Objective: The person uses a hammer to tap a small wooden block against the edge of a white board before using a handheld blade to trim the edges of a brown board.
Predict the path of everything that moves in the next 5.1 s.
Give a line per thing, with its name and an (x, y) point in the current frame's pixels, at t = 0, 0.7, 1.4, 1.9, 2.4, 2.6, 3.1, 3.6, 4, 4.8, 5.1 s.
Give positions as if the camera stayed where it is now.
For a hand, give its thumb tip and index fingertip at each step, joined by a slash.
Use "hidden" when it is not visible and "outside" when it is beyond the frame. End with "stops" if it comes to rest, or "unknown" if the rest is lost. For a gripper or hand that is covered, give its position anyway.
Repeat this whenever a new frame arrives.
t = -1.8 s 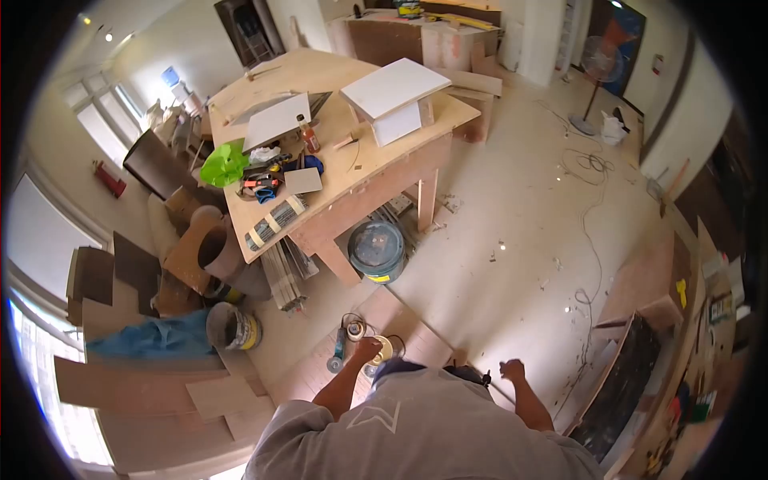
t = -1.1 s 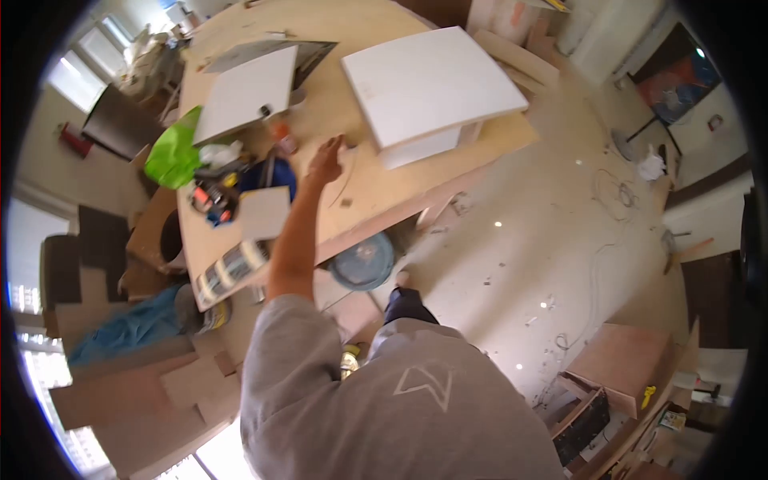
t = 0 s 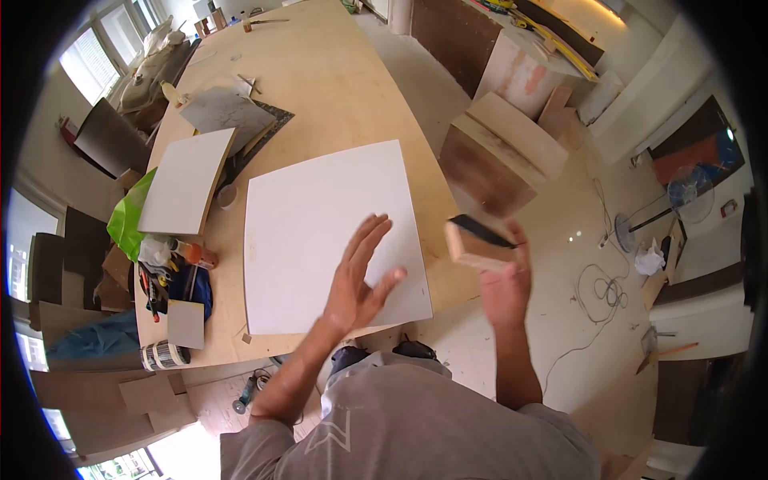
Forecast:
small wooden block with black blade: (480, 244) (359, 213) (326, 252) (320, 253) stops
large white board assembly with brown edge: (334, 240) (334, 240) (334, 240) (338, 236) (335, 247) (332, 248) (325, 249) (316, 245) stops
claw hammer with orange and black handle: (145, 283) (145, 283) (145, 283) (145, 283) (145, 283) (145, 283) (145, 283) (145, 283) (142, 284) (146, 277) (203, 284)
left hand: (408, 275)/(387, 219) (268, 279)/(261, 257) (327, 291)/(303, 259) (275, 270)/(252, 259) (277, 268)/(261, 253) (276, 270)/(261, 253) (279, 269)/(261, 254) (220, 314)/(201, 311) (157, 307)/(152, 308) (155, 328)/(149, 324) (224, 364)/(203, 345)
right hand: (515, 267)/(512, 219) (331, 221)/(322, 192) (431, 230)/(440, 205) (423, 253)/(423, 222) (425, 250)/(422, 228) (418, 212)/(409, 201) (429, 238)/(426, 227) (409, 227)/(399, 205) (300, 322)/(300, 306) (203, 367)/(198, 344) (171, 331)/(179, 308)

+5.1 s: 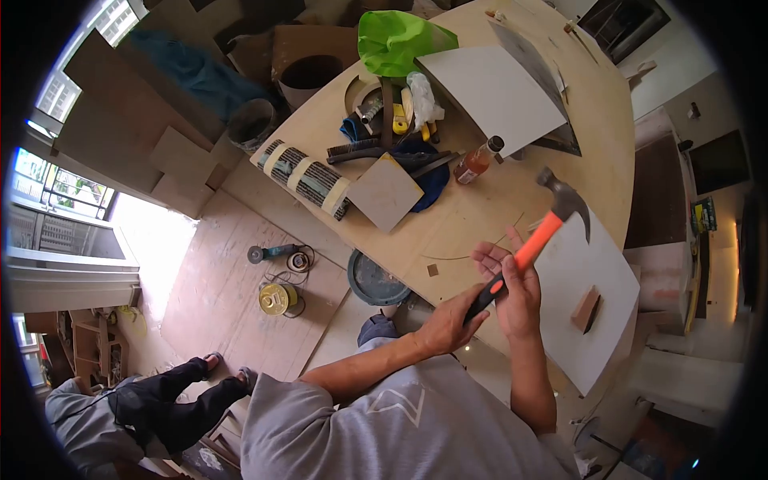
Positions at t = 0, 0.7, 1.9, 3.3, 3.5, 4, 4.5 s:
claw hammer with orange and black handle: (536, 240) (555, 387) (517, 382) (516, 364) (514, 365) (509, 370) (509, 380)
small square white panel: (385, 192) (401, 101) (316, 160) stops
white plastic bag: (421, 98) (421, 98) (421, 98) (413, 81) (436, 82) stops
long tool with white handle: hidden (415, 177) (415, 177) (415, 177) (415, 177) (431, 166) (428, 168)
left hand: (486, 317)/(485, 281) (376, 96)/(372, 101) (406, 129)/(404, 123) (388, 69)/(376, 61) (405, 168)/(397, 154) (411, 186)/(410, 183) (414, 186)/(407, 176)
right hand: (509, 255)/(506, 230) (527, 387)/(527, 378) (499, 387)/(495, 377) (500, 368)/(495, 358) (499, 370)/(493, 361) (496, 377)/(492, 366) (500, 387)/(495, 375)

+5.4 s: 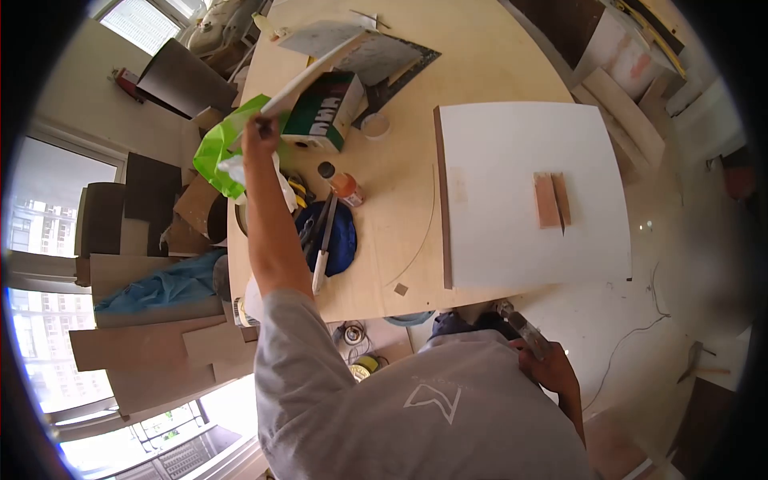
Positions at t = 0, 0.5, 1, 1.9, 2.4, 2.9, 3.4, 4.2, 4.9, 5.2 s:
claw hammer with orange and black handle: (528, 340) (528, 324) (509, 308) (464, 304) (462, 304) (483, 312) (504, 323) (505, 327) (513, 322) (504, 313)
small square white panel: (253, 300) (253, 300) (253, 300) (253, 300) (253, 300) (253, 300) (252, 281) (349, 253) (366, 254) (366, 254)
white plastic bag: (240, 172) (240, 172) (240, 172) (240, 172) (244, 182) (288, 190) stops
medium white board: (310, 74) (308, 104) (314, 114) stops
left hand: (254, 110)/(256, 114) (293, 138)/(296, 136) (238, 176)/(223, 182) (225, 192)/(221, 185) (265, 195)/(267, 198) (315, 245)/(306, 241) (261, 293)/(252, 288) (355, 282)/(351, 260) (256, 238)/(255, 239) (274, 232)/(268, 227)
right hand: (522, 358)/(514, 346) (515, 340)/(508, 330) (498, 334)/(490, 324) (459, 328)/(451, 321) (455, 327)/(449, 319) (477, 336)/(467, 329) (499, 342)/(485, 337) (498, 349)/(486, 342) (504, 344)/(493, 336) (496, 339)/(487, 330)

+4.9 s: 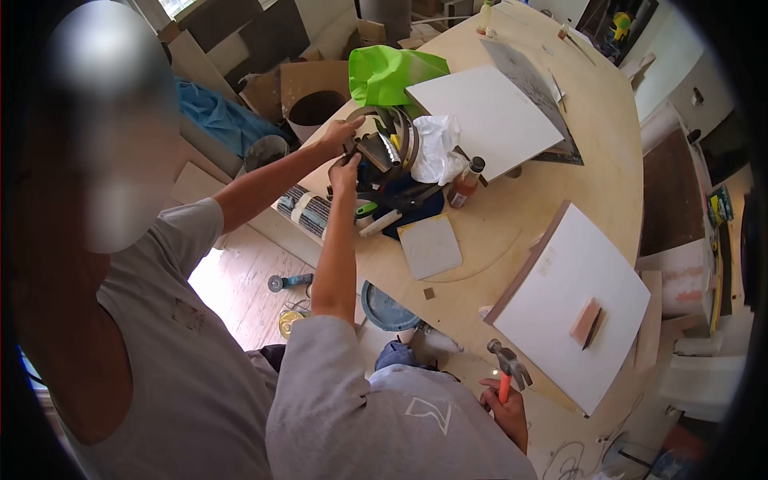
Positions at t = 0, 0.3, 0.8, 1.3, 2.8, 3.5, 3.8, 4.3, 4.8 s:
claw hammer with orange and black handle: (505, 383) (507, 372) (504, 374) (502, 378) (505, 375) (500, 384) (488, 380) (479, 368) (495, 387)
dark rectangular sanding block: (376, 152) (375, 149) (392, 152) (392, 152) (415, 163) (408, 162) stops
left hand: (359, 152)/(354, 151) (387, 163)/(386, 154) (437, 181)/(439, 165) (414, 198)/(414, 183) (404, 177)/(399, 163) (338, 143)/(330, 132) (353, 142)/(346, 146) (342, 207)/(301, 192) (296, 213)/(289, 206)
right hand: (487, 394)/(481, 383) (486, 386)/(482, 375) (483, 387)/(479, 378) (483, 390)/(478, 379) (484, 386)/(480, 376) (480, 391)/(475, 383) (472, 387)/(467, 380) (459, 379)/(453, 372) (476, 395)/(470, 387)

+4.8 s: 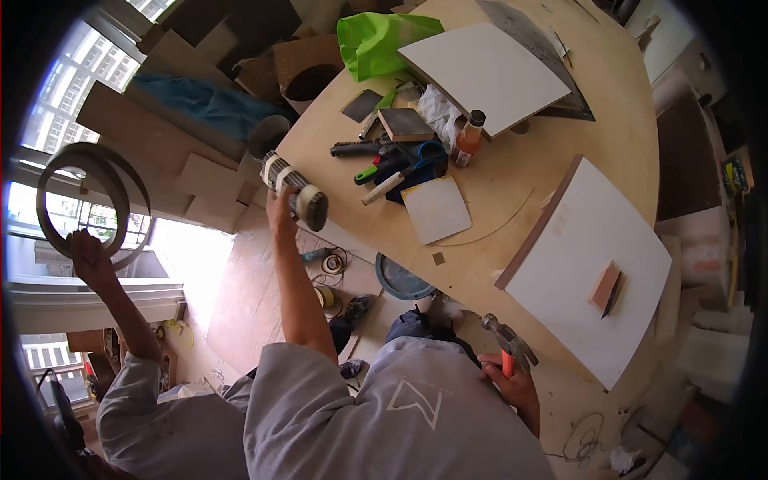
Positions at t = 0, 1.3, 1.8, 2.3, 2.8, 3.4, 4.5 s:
claw hammer with orange and black handle: (508, 359) (556, 445) outside outside outside outside outside
dark roll bound with tape: (294, 190) hidden hidden hidden hidden hidden (317, 177)
left hand: (293, 187)/(286, 181) (558, 446)/(554, 437) outside outside outside outside outside
right hand: (488, 368)/(481, 359) (550, 458)/(554, 448) outside outside outside outside outside

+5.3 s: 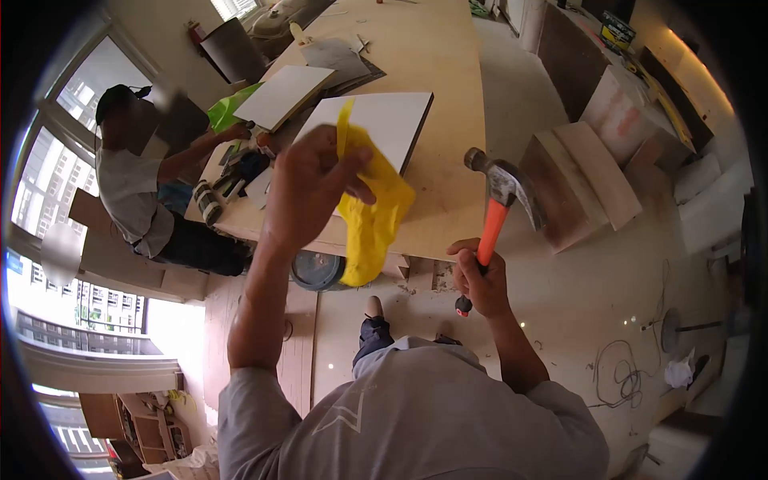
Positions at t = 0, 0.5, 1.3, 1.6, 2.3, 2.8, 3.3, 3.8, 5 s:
large white board assembly with brown edge: (382, 130) (382, 130) (382, 130) (382, 130) (382, 130) (382, 130) (382, 130) (382, 130) (357, 161)
claw hammer with orange and black handle: (491, 230) (449, 198) (492, 86) (529, 133) (490, 108) (489, 123) (456, 144) (455, 159) (439, 137)
yellow cloth: (371, 204) (396, 149) (413, 116) (395, 99) (395, 130) (394, 133) (404, 178) (420, 130) (429, 128)
left hand: (365, 150)/(362, 149) (388, 113)/(386, 123) (398, 91)/(412, 94) (380, 92)/(391, 92) (357, 96)/(370, 96) (353, 103)/(355, 105) (374, 143)/(387, 137) (408, 99)/(408, 90) (422, 92)/(416, 100)
right hand: (461, 251)/(449, 253) (424, 201)/(424, 196) (448, 105)/(457, 94) (466, 135)/(471, 118) (446, 120)/(451, 117) (441, 132)/(450, 115) (428, 157)/(436, 159) (453, 162)/(448, 160) (440, 130)/(443, 128)

